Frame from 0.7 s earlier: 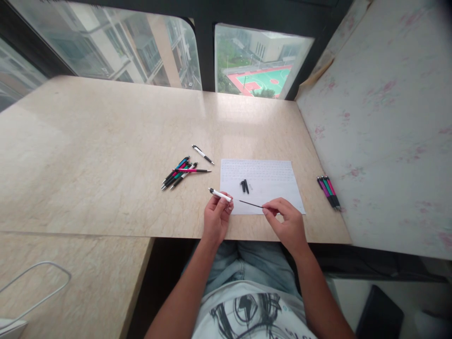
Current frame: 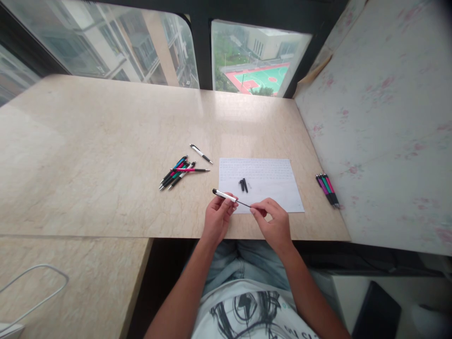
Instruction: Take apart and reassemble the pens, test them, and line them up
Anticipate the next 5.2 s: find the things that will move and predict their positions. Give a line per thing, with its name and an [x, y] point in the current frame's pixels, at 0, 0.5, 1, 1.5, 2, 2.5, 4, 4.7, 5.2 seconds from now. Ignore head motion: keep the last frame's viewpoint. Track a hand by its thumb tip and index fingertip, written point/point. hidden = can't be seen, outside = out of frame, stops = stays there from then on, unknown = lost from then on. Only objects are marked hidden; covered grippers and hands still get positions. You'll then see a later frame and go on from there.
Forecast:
small pen spring: [249, 186] [249, 186] [249, 186] [249, 186] [249, 184] [255, 202] [246, 203] stops
black inner pen tube: [245, 186] [245, 186] [245, 186] [245, 186] [245, 186] [245, 186] [245, 186] [245, 186] [254, 187]
right hand: [255, 208]/[251, 210] [252, 209]/[248, 211] [251, 208]/[246, 211] [257, 191]/[251, 187] [253, 186]/[247, 187] [260, 199]/[258, 198] [249, 204]/[247, 203] [248, 192]/[250, 189] [259, 193]/[260, 192]

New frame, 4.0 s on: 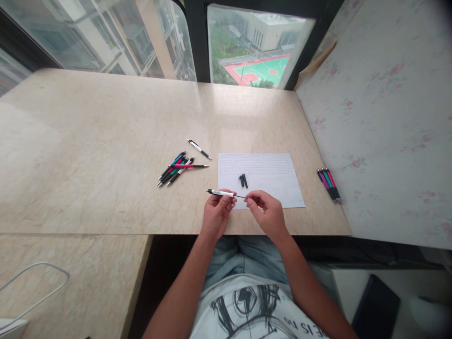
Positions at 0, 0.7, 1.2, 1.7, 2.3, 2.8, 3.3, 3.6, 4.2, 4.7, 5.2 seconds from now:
black inner pen tube: [245, 181] [245, 181] [254, 182] [261, 201] [261, 201] [244, 198] stops
right hand: [249, 200]/[246, 199] [248, 188]/[250, 184] [259, 188]/[260, 187] [271, 205]/[267, 204] [272, 206]/[267, 204] [253, 203]/[248, 200] [253, 198]/[251, 213] [250, 199]/[250, 206] [248, 202]/[247, 204] [249, 201]/[250, 215] [251, 197]/[249, 215]

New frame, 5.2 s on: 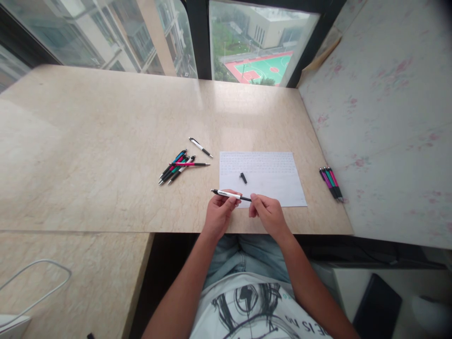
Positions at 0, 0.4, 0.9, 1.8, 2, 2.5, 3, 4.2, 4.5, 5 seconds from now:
black rubber pen grip: [244, 178] [244, 178] [244, 178] [261, 199] [254, 199] [247, 198] [245, 199] [246, 198] [247, 197] [250, 200]
silver pen tip cone: [240, 175] [240, 175] [240, 175] [240, 175] [240, 175] [240, 175] [240, 174] [255, 200] [256, 199] [259, 202]
right hand: [253, 195]/[251, 214] [252, 194]/[254, 212] [246, 181]/[247, 179] [267, 202]/[265, 201] [261, 203]/[258, 202] [253, 203]/[247, 193] [243, 177]/[238, 174] [257, 202]/[255, 199] [257, 201]/[255, 198] [260, 195]/[256, 191]

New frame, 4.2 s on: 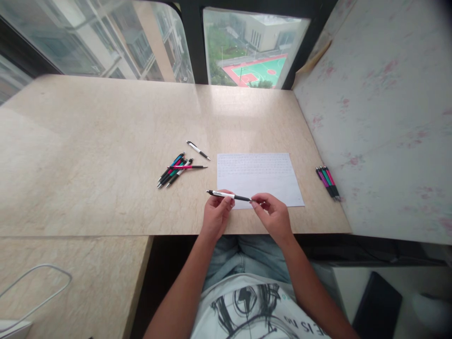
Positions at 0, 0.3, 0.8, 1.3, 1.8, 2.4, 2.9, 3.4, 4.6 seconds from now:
white retractable pen: [227, 196] [228, 196] [231, 197] [229, 196] [230, 196] [237, 196] [268, 190] [272, 185] [271, 184]
left hand: [230, 197]/[229, 193] [231, 198]/[230, 194] [234, 200]/[234, 196] [232, 198]/[230, 194] [232, 198]/[232, 195] [243, 202]/[239, 200] [230, 196]/[236, 196] stops
right hand: [254, 203]/[252, 200] [254, 201]/[252, 199] [256, 196]/[253, 192] [253, 202]/[251, 211] [253, 201]/[256, 218] [242, 211]/[238, 200] [262, 200]/[281, 173] [266, 190]/[289, 173] [266, 187]/[287, 172]

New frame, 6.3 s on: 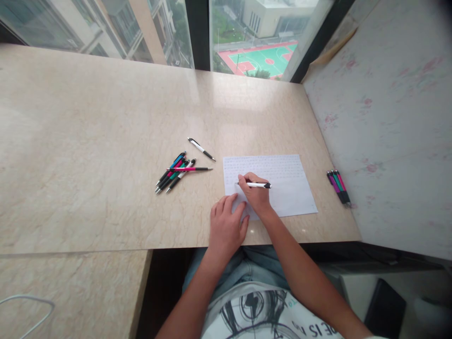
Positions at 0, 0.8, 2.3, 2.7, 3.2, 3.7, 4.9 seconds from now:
white retractable pen: [254, 185] [255, 184] [264, 182] [266, 183] [275, 188] [287, 197] [333, 182]
right hand: [240, 175]/[242, 186] [242, 175]/[244, 187] [250, 173]/[251, 184] [252, 171]/[249, 179] [268, 182]/[278, 167] [275, 191]/[282, 174] [334, 189]/[330, 184]

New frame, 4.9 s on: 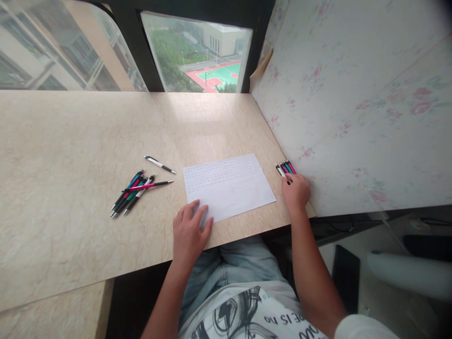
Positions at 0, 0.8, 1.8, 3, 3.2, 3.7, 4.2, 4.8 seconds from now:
pink pen with black grip: [148, 186] [148, 186] [148, 186] [152, 189] [151, 192] [192, 210] [197, 203] [193, 212]
left hand: [209, 218]/[208, 208] [209, 218]/[207, 208] [211, 221]/[209, 211] [152, 190]/[155, 189] [155, 194]/[156, 190] [196, 212]/[193, 208] [198, 216]/[201, 204] [198, 219]/[200, 217]
right hand: [287, 178]/[284, 175] [288, 178]/[286, 175] [225, 210]/[221, 210] [228, 207]/[224, 207] [228, 208]/[224, 208] [224, 210]/[220, 211] [215, 215]/[210, 221] [214, 219]/[212, 226]

